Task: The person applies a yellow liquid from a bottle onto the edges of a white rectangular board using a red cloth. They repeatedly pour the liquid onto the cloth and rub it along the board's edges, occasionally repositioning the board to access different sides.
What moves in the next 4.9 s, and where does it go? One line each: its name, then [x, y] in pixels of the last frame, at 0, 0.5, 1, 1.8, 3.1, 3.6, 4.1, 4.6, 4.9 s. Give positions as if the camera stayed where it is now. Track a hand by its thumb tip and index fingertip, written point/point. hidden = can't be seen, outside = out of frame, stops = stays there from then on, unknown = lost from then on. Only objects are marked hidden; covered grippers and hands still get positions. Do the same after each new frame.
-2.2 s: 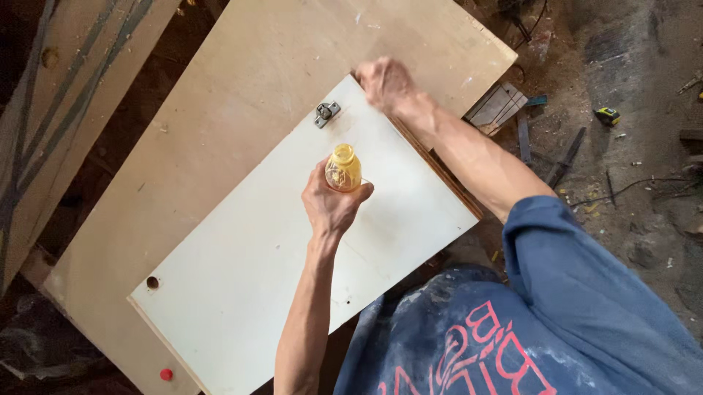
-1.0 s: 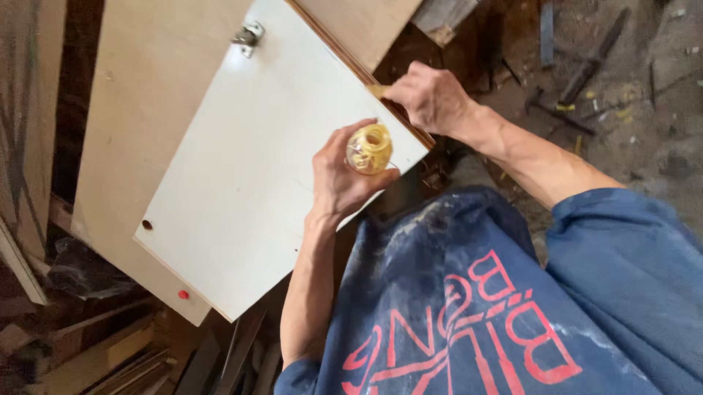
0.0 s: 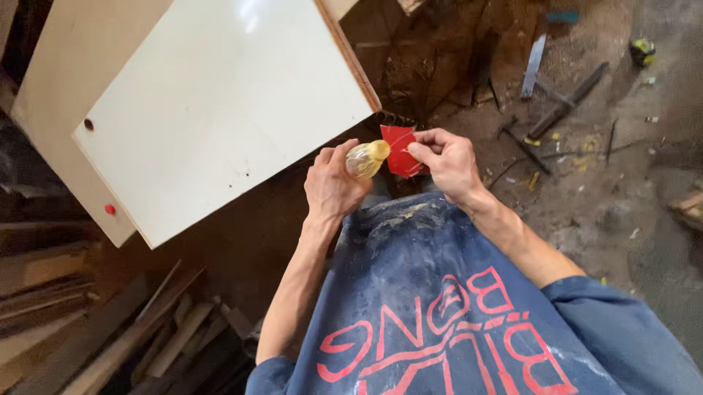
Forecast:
bottle of yellow glue: [361, 162] [366, 164] [359, 158] [361, 162] [341, 113] [350, 77] [368, 60] stops
flat red glue spreader: [402, 150] [437, 154] [434, 151] [434, 149] [372, 119] [419, 60] [442, 28] [463, 17] [473, 14]
left hand: [362, 176]/[353, 140] [366, 169]/[369, 139] [359, 159]/[369, 130] [362, 166]/[368, 133] [351, 126]/[340, 89] [373, 102]/[364, 58] [392, 85]/[379, 43] stops
right hand: [414, 144]/[411, 138] [449, 148]/[446, 141] [448, 142]/[443, 137] [447, 138]/[440, 135] [389, 117]/[386, 110] [430, 68]/[430, 66] [449, 30]/[451, 33] [470, 19]/[465, 21] [479, 16]/[475, 17]

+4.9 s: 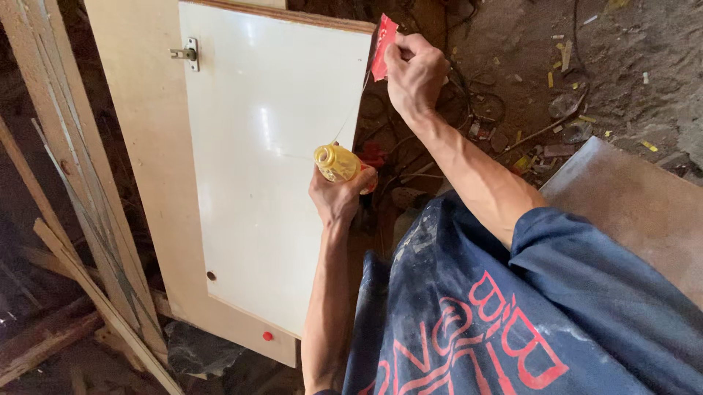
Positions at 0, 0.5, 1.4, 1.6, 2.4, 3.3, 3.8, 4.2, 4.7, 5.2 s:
bottle of yellow glue: [339, 165] [342, 170] [347, 181] [350, 180] [351, 189] [357, 198] [366, 212] [366, 208] stops
flat red glue spreader: [383, 47] [382, 42] [386, 70] [374, 72] [379, 45] [379, 71] [359, 71] [384, 5] [399, 12] outside
left hand: [370, 167]/[335, 146] [372, 172]/[336, 151] [377, 183]/[342, 161] [379, 184]/[345, 161] [379, 190]/[347, 171] [382, 200]/[352, 180] [390, 214]/[359, 191] [389, 211]/[361, 188] [396, 209]/[367, 186] [395, 207]/[364, 185]
right hand: [390, 45]/[388, 46] [390, 41]/[388, 45] [386, 70]/[384, 80] [381, 66]/[378, 72] [395, 38]/[394, 41] [381, 75]/[379, 81] [368, 59]/[367, 67] outside/[384, 6] [405, 8]/[404, 15] outside

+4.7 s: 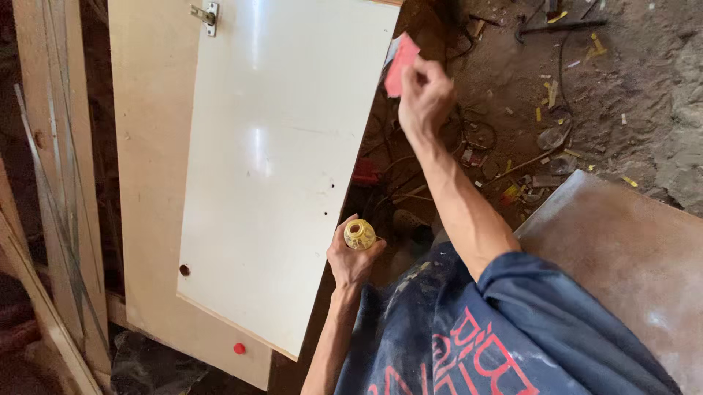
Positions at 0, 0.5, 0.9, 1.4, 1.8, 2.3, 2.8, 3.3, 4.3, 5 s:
bottle of yellow glue: [359, 235] [356, 235] [352, 233] [352, 237] [334, 240] [309, 282] [314, 287] [319, 283] [360, 207] [357, 201]
flat red glue spreader: [400, 65] [388, 26] [367, 73] [353, 136] [380, 219] [376, 254] [380, 252] [383, 249] [384, 141] [382, 119]
left hand: [381, 242]/[355, 217] [380, 240]/[352, 216] [377, 238]/[350, 215] [374, 239]/[346, 215] [337, 243]/[325, 219] [311, 276]/[312, 253] [320, 286]/[317, 259] [321, 281]/[319, 255] [385, 204]/[358, 192] [383, 204]/[359, 193]
right hand: [405, 62]/[404, 68] [391, 36]/[391, 43] [367, 76]/[369, 79] [365, 135]/[366, 133] [391, 215]/[391, 207] [384, 250]/[381, 240] [388, 246]/[383, 237] [391, 242]/[386, 233] [389, 141]/[392, 137] [393, 117]/[393, 115]

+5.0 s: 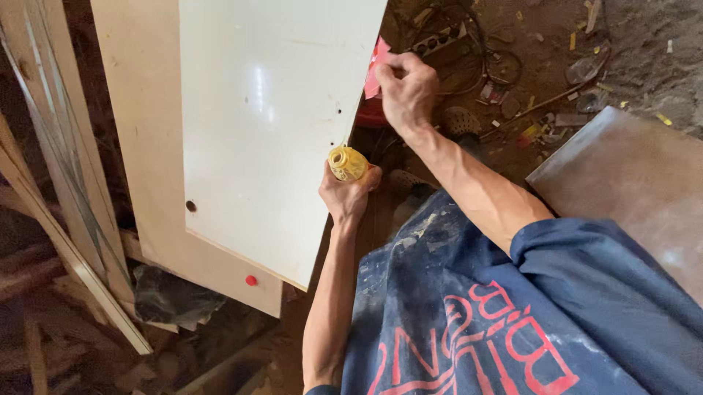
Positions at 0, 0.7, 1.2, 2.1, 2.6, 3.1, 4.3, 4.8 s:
bottle of yellow glue: [348, 165] [347, 168] [347, 172] [358, 180] [359, 180] [357, 179] [355, 187] [354, 189]
flat red glue spreader: [377, 68] [391, 32] [393, 16] [387, 75] [391, 74] [376, 69] [365, 85] [369, 58]
left hand: [376, 167]/[351, 155] [374, 174]/[348, 151] [375, 178]/[347, 153] [383, 183]/[355, 159] [385, 186]/[357, 161] [383, 186]/[354, 160] stops
right hand: [388, 65]/[390, 62] [399, 30]/[398, 30] [401, 14]/[398, 19] [396, 69]/[397, 72] [392, 74]/[393, 75] [391, 62]/[390, 68] [379, 78]/[378, 83] [386, 49]/[383, 53]

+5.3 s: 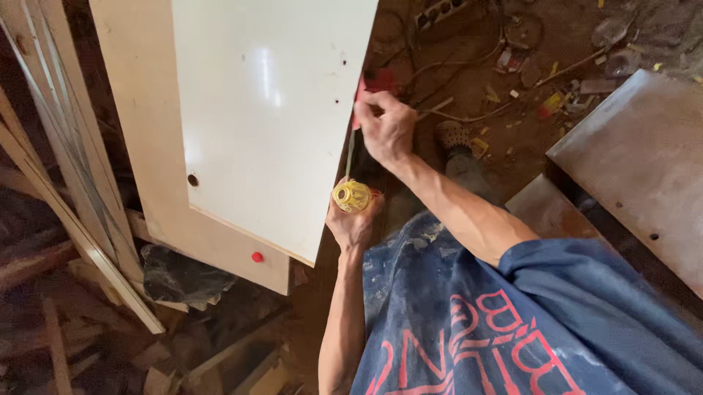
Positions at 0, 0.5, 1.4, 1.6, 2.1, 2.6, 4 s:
bottle of yellow glue: [354, 196] [353, 201] [357, 204] [355, 204] [356, 207] [360, 213] [369, 235]
flat red glue spreader: [359, 101] [366, 81] [368, 91] [380, 92] [376, 91] [380, 82] [437, 211]
left hand: [379, 195]/[345, 177] [380, 200]/[351, 182] [382, 205]/[351, 184] [380, 206]/[349, 184] [382, 210]/[352, 185] [382, 215]/[354, 191] [368, 242]/[367, 212]
right hand: [370, 96]/[371, 98] [365, 92]/[363, 94] [377, 83]/[375, 90] [376, 97]/[373, 103] [380, 83]/[377, 89] [390, 74]/[387, 84] [447, 209]/[446, 197]

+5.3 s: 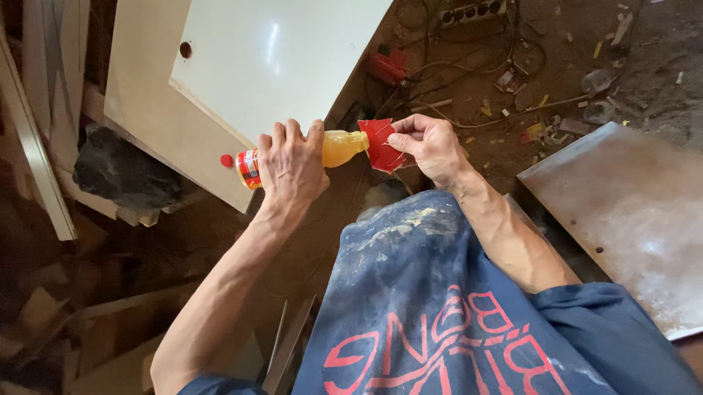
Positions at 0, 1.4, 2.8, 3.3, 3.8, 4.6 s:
bottle of yellow glue: [305, 155] [378, 115] [375, 124] [369, 126] [373, 125] [364, 140]
flat red glue spreader: [381, 145] [423, 52] [434, 16] [427, 39] [429, 52] [404, 70]
left hand: [309, 166]/[314, 124] [396, 134]/[376, 106] [394, 143]/[378, 118] [392, 143]/[375, 119] [395, 142]/[381, 123] [384, 157]/[367, 131]
right hand: [393, 136]/[391, 131] [435, 55]/[435, 58] [450, 18]/[445, 23] [443, 39]/[438, 46] [433, 50]/[428, 58] [418, 71]/[413, 75]

